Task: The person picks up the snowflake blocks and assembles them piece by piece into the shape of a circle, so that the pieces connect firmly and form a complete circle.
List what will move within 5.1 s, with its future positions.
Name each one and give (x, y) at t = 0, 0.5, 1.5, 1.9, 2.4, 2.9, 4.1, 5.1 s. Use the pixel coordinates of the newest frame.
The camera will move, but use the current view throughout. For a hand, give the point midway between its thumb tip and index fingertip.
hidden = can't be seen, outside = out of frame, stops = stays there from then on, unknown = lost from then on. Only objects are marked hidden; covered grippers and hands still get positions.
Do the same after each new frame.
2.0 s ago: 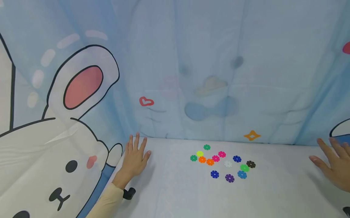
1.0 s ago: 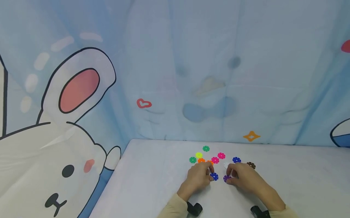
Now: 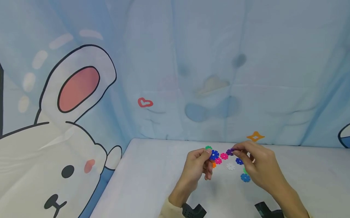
dark blue snowflake block: (214, 155) (218, 158) (217, 160) (215, 157) (214, 156) (217, 160) (220, 166) (226, 178)
purple snowflake block: (230, 152) (228, 154) (224, 155) (221, 151) (219, 150) (221, 153) (228, 163) (224, 168)
light blue snowflake block: (246, 177) (246, 177) (246, 177) (245, 177) (243, 177) (240, 164) (237, 158) (221, 160)
left hand: (221, 155) (225, 157) (224, 158) (222, 153) (223, 152) (225, 155) (232, 163) (230, 159)
right hand: (241, 152) (238, 154) (236, 149) (252, 168) (250, 174) (246, 162) (246, 156) (240, 151)

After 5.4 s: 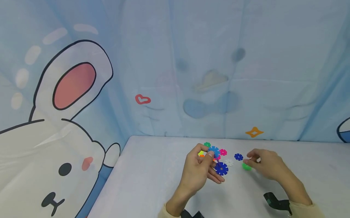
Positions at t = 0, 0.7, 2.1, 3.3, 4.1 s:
dark blue snowflake block: (221, 169) (226, 170) (229, 184) (227, 189) (227, 170)
purple snowflake block: (218, 161) (221, 163) (225, 175) (224, 178) (220, 163)
light blue snowflake block: (214, 153) (216, 154) (224, 164) (222, 168) (214, 156)
light green snowflake block: (247, 166) (244, 164) (229, 155) (226, 161) (213, 148)
left hand: (224, 152) (226, 153) (231, 161) (229, 164) (222, 154)
right hand: (252, 157) (252, 160) (240, 151) (236, 157) (238, 144)

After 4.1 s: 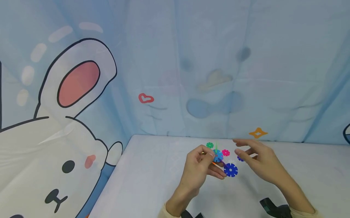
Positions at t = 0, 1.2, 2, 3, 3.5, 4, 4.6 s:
dark blue snowflake block: (231, 170) (241, 177) (241, 188) (237, 191) (250, 186) (240, 169) (241, 169)
purple snowflake block: (224, 163) (233, 170) (236, 180) (231, 182) (240, 180) (231, 167) (232, 167)
light blue snowflake block: (218, 156) (226, 163) (232, 171) (227, 172) (231, 175) (222, 165) (222, 164)
light green snowflake block: (217, 148) (224, 155) (232, 161) (228, 163) (225, 166) (216, 158) (216, 158)
white snowflake block: hidden (235, 146) (233, 150) (229, 153) (220, 158) (210, 150) (211, 150)
left hand: (226, 154) (233, 159) (238, 167) (233, 165) (232, 156) (222, 149) (222, 149)
right hand: (241, 145) (244, 143) (246, 147) (243, 152) (235, 151) (249, 152) (256, 155)

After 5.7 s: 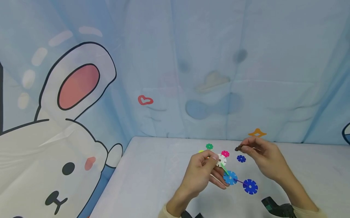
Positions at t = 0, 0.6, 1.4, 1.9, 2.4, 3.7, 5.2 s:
dark blue snowflake block: (250, 187) (254, 198) (250, 208) (233, 169) (225, 163) (237, 186) (245, 181)
purple snowflake block: (240, 182) (243, 191) (240, 199) (224, 167) (217, 160) (230, 181) (237, 180)
light blue snowflake block: (230, 177) (232, 185) (229, 192) (216, 165) (211, 157) (224, 175) (228, 179)
light green snowflake block: (225, 170) (228, 175) (226, 181) (211, 159) (205, 152) (219, 168) (222, 174)
white snowflake block: (220, 160) (225, 165) (224, 172) (206, 151) (202, 148) (219, 162) (220, 168)
brown snowflake block: (239, 148) (231, 156) (227, 164) (206, 143) (202, 139) (221, 153) (219, 159)
orange snowflake block: hidden hidden hidden (213, 160) hidden (233, 144) (220, 150)
left hand: (229, 158) (233, 163) (235, 167) (215, 149) (210, 142) (227, 155) (224, 154)
right hand: (249, 146) (240, 153) (236, 160) (234, 144) (222, 158) (243, 142) (237, 144)

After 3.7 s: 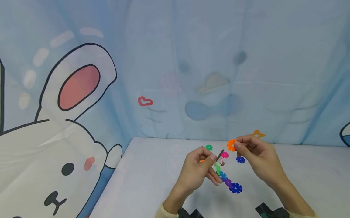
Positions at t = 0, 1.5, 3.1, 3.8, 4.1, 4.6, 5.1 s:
dark blue snowflake block: (236, 188) (244, 183) (222, 171) (228, 180) (227, 186) (219, 192) (221, 197)
purple snowflake block: (229, 183) (236, 182) (213, 170) (219, 178) (217, 183) (211, 186) (213, 191)
light blue snowflake block: (223, 177) (227, 180) (204, 168) (209, 175) (209, 178) (202, 180) (204, 184)
light green snowflake block: (218, 170) (221, 176) (198, 162) (204, 168) (204, 171) (199, 172) (200, 174)
white snowflake block: (218, 163) (219, 169) (192, 156) (199, 160) (201, 162) (199, 163) (200, 166)
brown snowflake block: (220, 154) (218, 160) (192, 148) (200, 152) (203, 155) hidden hidden
orange snowflake block: (232, 145) (219, 151) (192, 141) (202, 145) (206, 147) (206, 148) (208, 149)
green snowflake block: hidden hidden hidden (213, 160) (224, 137) (219, 147) (220, 148)
left hand: (226, 156) (223, 155) (200, 143) (209, 146) (213, 148) stops
right hand: (242, 143) (237, 146) (207, 160) (223, 157) (234, 136) (231, 146) (232, 147)

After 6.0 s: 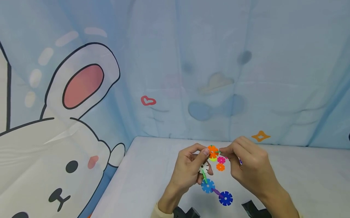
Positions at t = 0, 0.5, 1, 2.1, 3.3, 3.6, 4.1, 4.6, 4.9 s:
dark blue snowflake block: (225, 199) (217, 196) (218, 197) (219, 195) (228, 194) (229, 192) (235, 193) (236, 187) (234, 186)
purple snowflake block: (217, 192) (210, 189) (210, 190) (210, 189) (218, 189) (219, 189) (225, 190) (225, 186) (225, 187)
light blue snowflake block: (208, 186) (202, 182) (202, 183) (202, 183) (209, 185) (210, 185) (215, 188) stops
white snowflake block: (204, 168) (200, 165) (200, 166) (197, 166) (201, 170) (203, 170) (204, 173) (200, 173) (200, 176)
orange snowflake block: (213, 151) (211, 151) (210, 151) (205, 150) (208, 152) (208, 152) (205, 155) (200, 157) (199, 160)
green snowflake block: (220, 153) (220, 151) (219, 151) (213, 148) (215, 149) (216, 150) (212, 150) (202, 150) (202, 153)
orange snowflake block: (220, 167) (220, 167) (220, 167) (221, 169) (225, 146) (226, 148) (221, 147) (208, 143) (206, 146)
left hand: (220, 151) (217, 149) (217, 150) (213, 150) (216, 152) (216, 152) (214, 154) (210, 151) (211, 148)
right hand: (233, 150) (228, 153) (226, 154) (227, 168) (234, 145) (236, 147) (230, 145) (229, 149) (224, 160)

